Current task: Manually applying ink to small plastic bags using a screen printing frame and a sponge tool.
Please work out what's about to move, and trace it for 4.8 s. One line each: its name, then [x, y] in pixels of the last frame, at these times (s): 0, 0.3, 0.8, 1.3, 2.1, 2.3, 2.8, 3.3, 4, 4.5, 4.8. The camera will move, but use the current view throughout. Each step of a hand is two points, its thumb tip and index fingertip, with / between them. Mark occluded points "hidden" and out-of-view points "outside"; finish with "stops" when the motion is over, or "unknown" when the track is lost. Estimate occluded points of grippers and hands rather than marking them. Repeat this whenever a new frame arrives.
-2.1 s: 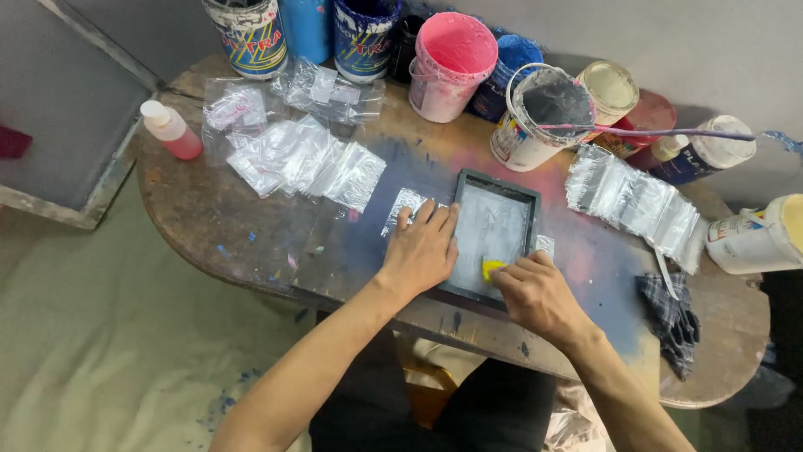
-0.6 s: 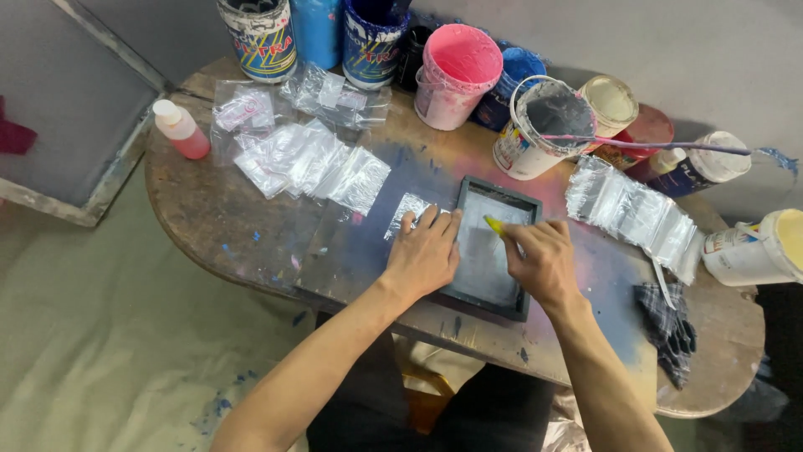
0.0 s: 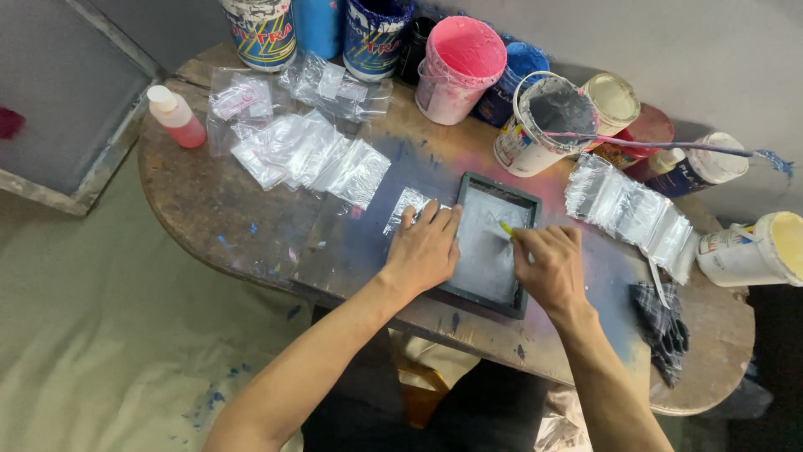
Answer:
yellow sponge squeegee: [508, 230] [483, 258] [491, 222] [486, 282] [488, 281] [487, 276] [506, 228] [485, 272] [490, 244] [500, 218] [487, 251]
right hand: [516, 236]/[513, 237] [487, 264]/[482, 267] [505, 223]/[497, 227] [504, 283]/[489, 288] [500, 288]/[488, 296] [505, 279]/[493, 285] [519, 233]/[514, 235] [496, 277]/[484, 284] [501, 247]/[493, 251] [510, 221]/[507, 221] [497, 256]/[490, 261]

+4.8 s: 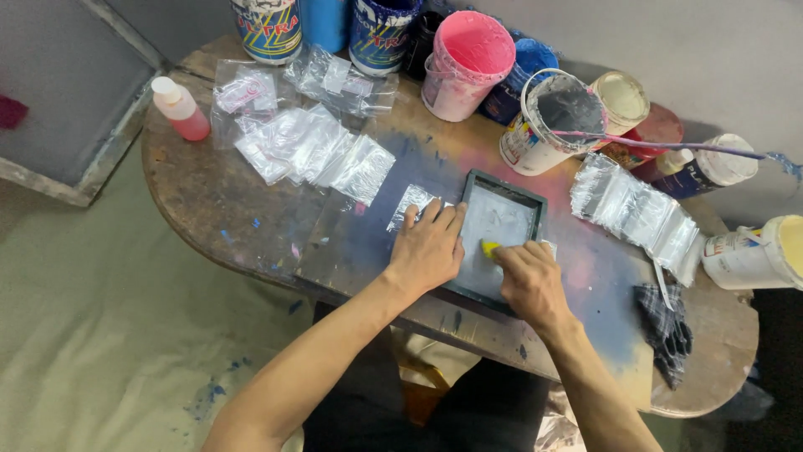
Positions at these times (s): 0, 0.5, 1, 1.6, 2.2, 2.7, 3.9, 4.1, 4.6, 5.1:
yellow sponge squeegee: [491, 250] [526, 265] [535, 255] [564, 259] stops
left hand: [459, 238]/[463, 205] [459, 238]/[463, 206] [459, 238]/[463, 205] [461, 235]/[460, 215] [464, 218]/[451, 219] [458, 216]/[451, 218] [459, 213]/[451, 212] stops
right hand: [501, 255]/[494, 261] [530, 266]/[536, 262] [540, 251]/[547, 251] [557, 286]/[562, 242] [551, 287]/[557, 246] stops

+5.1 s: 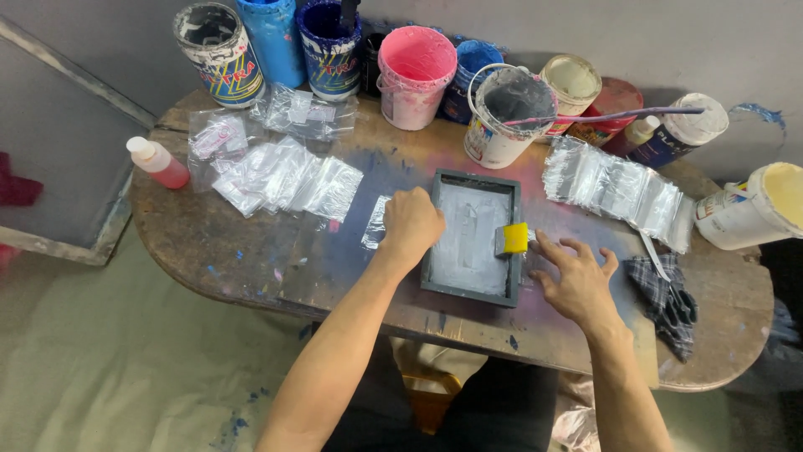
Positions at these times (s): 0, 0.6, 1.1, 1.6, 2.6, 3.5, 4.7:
small black screen printing frame: [473, 237] [472, 240] [473, 238] [473, 238] [470, 235] [447, 231] [442, 229]
left hand: [432, 214]/[422, 211] [431, 215]/[421, 210] [432, 213]/[422, 208] [434, 213]/[422, 208] [429, 211]/[418, 208] [408, 209]/[397, 210] [403, 208]/[393, 206]

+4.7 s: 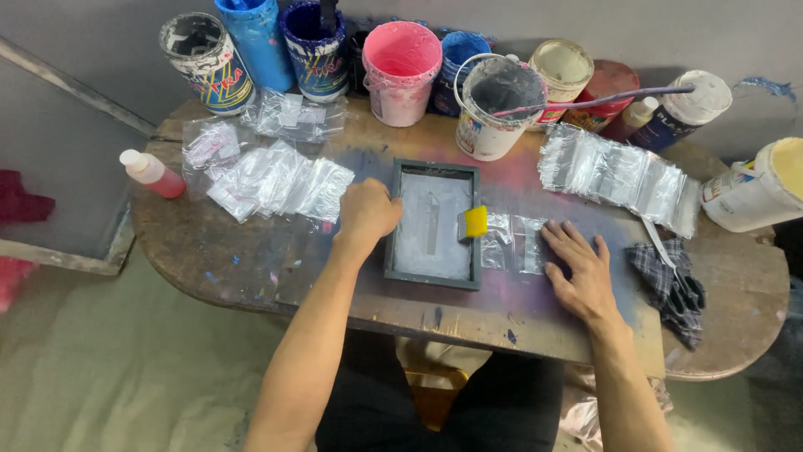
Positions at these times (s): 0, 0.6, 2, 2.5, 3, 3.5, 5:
long pink and purple stirring stick: [593, 102] [593, 102] [593, 102] [593, 102] [593, 102] [593, 102] [575, 82]
left hand: [394, 206]/[385, 204] [395, 206]/[385, 203] [381, 229]/[383, 204] stops
right hand: [548, 269]/[542, 230] [548, 270]/[542, 231] [544, 265]/[543, 231] [544, 265]/[544, 230] [545, 265]/[546, 230] [546, 264]/[546, 230] [557, 66]/[552, 86]

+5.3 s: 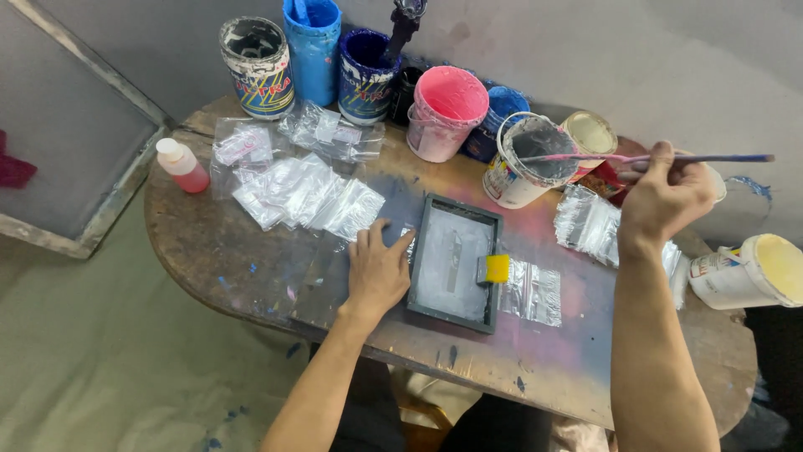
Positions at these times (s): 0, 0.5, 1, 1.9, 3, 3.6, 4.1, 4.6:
long pink and purple stirring stick: [642, 158] [675, 168] [626, 223] [573, 238] [572, 242] [655, 177] [629, 155] [627, 168]
right hand: [664, 137]/[637, 160] [757, 171]/[734, 191] [671, 208]/[650, 227] [590, 223]/[583, 236] [587, 225]/[581, 236] [746, 181]/[717, 188] [602, 154]/[615, 177] [495, 264]/[510, 273]

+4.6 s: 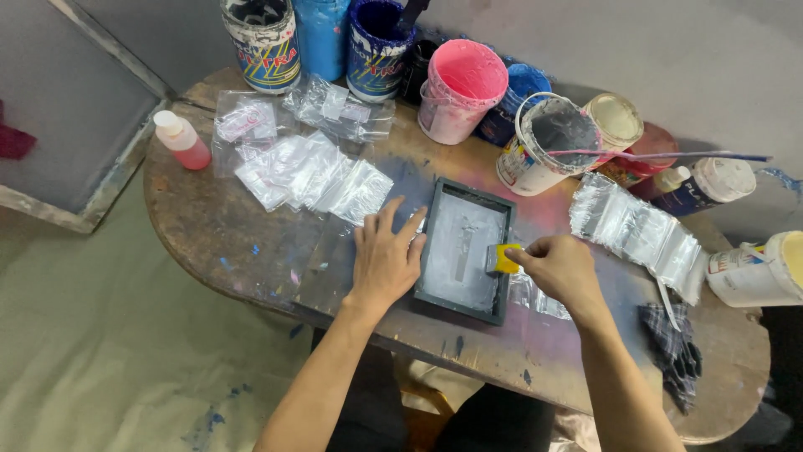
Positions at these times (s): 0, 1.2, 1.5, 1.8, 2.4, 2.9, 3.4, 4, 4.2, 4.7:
yellow sponge squeegee: [504, 259] [467, 225] [464, 231] [461, 243] [453, 281] [469, 216] [454, 273] [469, 211] [460, 235] [469, 265]
right hand: [509, 254]/[523, 264] [473, 230]/[471, 226] [470, 234]/[469, 234] [466, 248]/[464, 248] [461, 283]/[457, 282] [476, 218]/[473, 211] [463, 277]/[458, 278] [473, 212]/[472, 208] [464, 236]/[464, 234] [474, 265]/[476, 261]

